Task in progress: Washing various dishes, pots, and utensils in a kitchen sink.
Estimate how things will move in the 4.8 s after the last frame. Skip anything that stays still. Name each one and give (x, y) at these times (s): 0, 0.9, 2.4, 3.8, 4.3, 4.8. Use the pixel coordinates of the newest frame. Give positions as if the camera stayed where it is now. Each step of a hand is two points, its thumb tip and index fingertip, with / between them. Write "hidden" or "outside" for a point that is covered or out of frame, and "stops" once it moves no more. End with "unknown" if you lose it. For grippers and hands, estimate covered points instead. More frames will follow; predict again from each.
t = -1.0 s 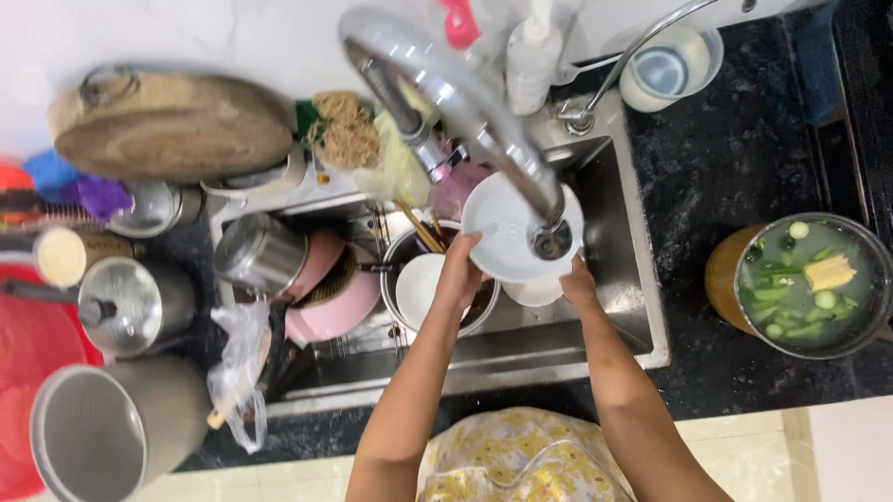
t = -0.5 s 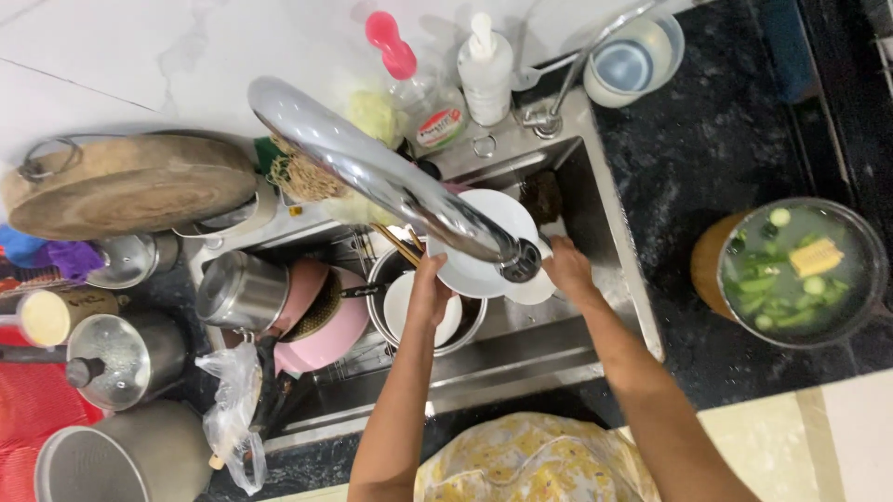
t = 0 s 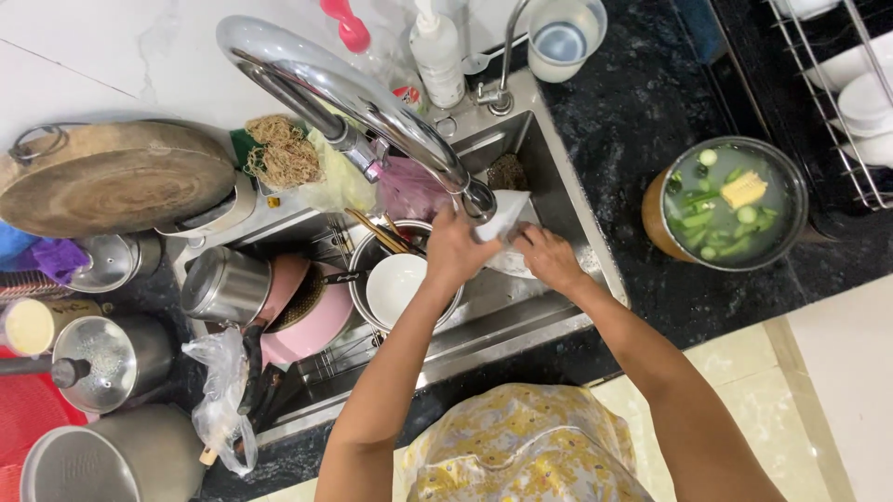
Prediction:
large white bowl: (498, 219) (398, 208) (391, 273) stops
small white dish: (513, 258) (436, 272) hidden hidden hidden hidden
chrome gooseneck faucet: (366, 105) (366, 105) (256, 182) (309, 155) (312, 154) (318, 152)
left hand: (499, 240)/(479, 210) (353, 225)/(354, 200) (350, 289)/(370, 275) stops
right hand: (532, 248)/(516, 237) (441, 245)/(442, 226) (388, 275)/(381, 248) (354, 137)/(365, 150) stops

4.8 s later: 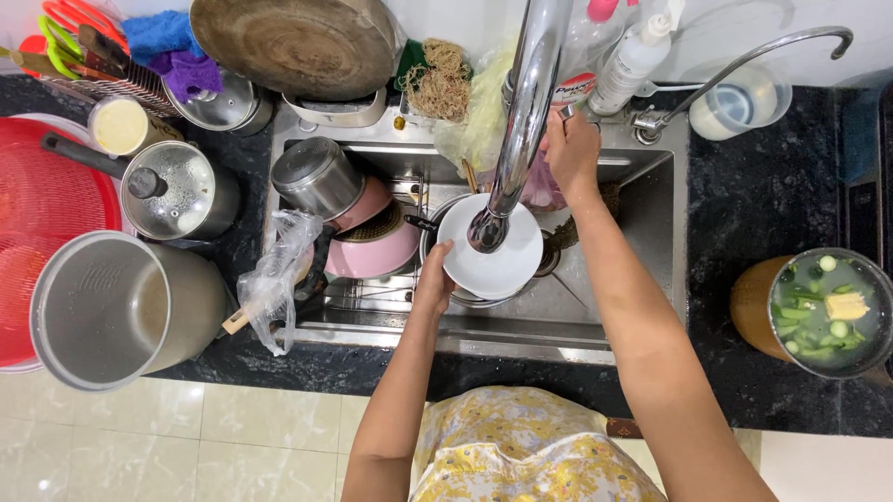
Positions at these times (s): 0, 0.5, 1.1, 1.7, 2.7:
left hand: (448, 242)/(462, 241) (446, 242)/(461, 238) (448, 246)/(463, 243) (450, 249)/(464, 244) (443, 223)/(464, 229)
right hand: (553, 112)/(546, 126) (565, 164)/(571, 141) (482, 243)/(489, 198) (464, 266)/(466, 257) (459, 253)/(463, 243)

